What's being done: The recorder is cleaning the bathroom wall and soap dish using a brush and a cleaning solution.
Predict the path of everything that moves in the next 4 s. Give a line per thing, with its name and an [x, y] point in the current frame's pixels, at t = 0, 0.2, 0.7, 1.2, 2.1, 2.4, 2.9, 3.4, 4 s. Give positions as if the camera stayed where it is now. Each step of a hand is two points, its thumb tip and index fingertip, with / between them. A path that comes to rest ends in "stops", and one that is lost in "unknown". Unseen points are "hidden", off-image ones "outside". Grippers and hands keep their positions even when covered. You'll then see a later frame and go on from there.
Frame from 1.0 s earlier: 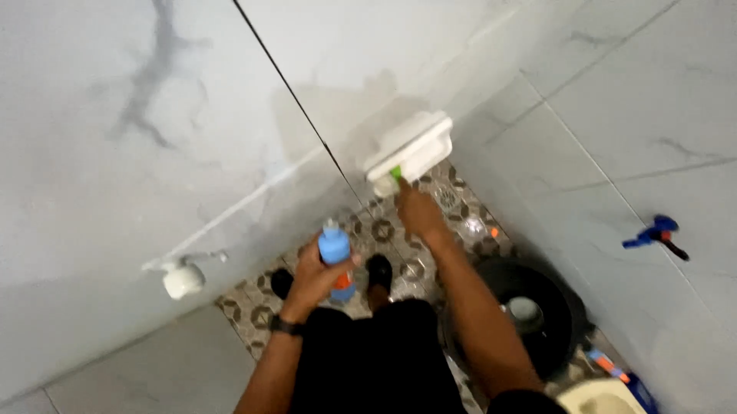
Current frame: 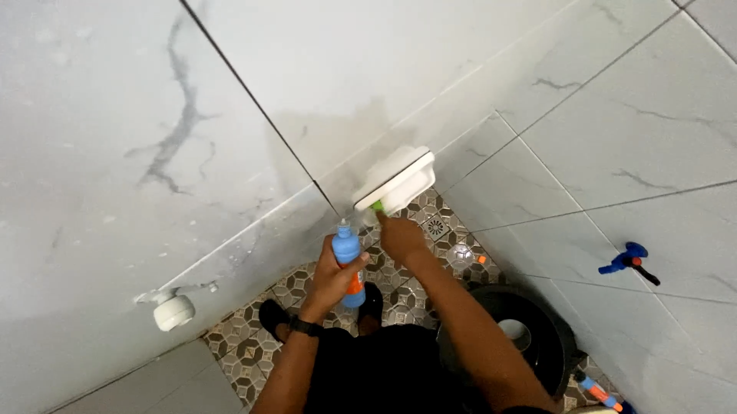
blue cleaner bottle with orange label: [349, 266] [349, 270] [331, 279] [323, 289] [323, 300] [329, 297] [332, 301] [298, 332] [289, 331]
green scrub brush: [380, 213] [377, 216] [396, 200] [405, 192] [413, 192] [399, 201] [381, 217] [407, 200] [404, 173]
left hand: [366, 254]/[351, 240] [367, 259]/[354, 244] [350, 270]/[335, 252] [342, 280]/[326, 262] [339, 288]/[326, 274] [345, 285]/[332, 272] [349, 291]/[334, 275] [315, 322]/[299, 301] [305, 320]/[297, 317]
right hand: [388, 237]/[381, 216] [391, 239]/[382, 217] [395, 210]/[392, 204] [402, 200]/[404, 192] [425, 198]/[418, 190] [403, 208]/[395, 209] [387, 227]/[385, 219] [407, 206]/[408, 202] [402, 203]/[405, 187]

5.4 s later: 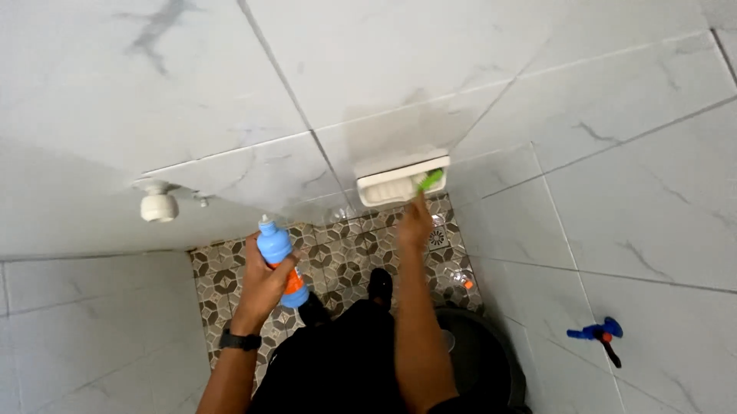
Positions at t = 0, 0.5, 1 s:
blue cleaner bottle with orange label: [282, 263] [268, 271] [297, 266]
green scrub brush: [425, 187] [417, 187] [386, 195]
left hand: [294, 254]/[274, 233] [275, 263]/[256, 243] [307, 255]/[291, 243]
right hand: [414, 201]/[421, 187] [421, 196]/[417, 185] [383, 204]/[378, 193]

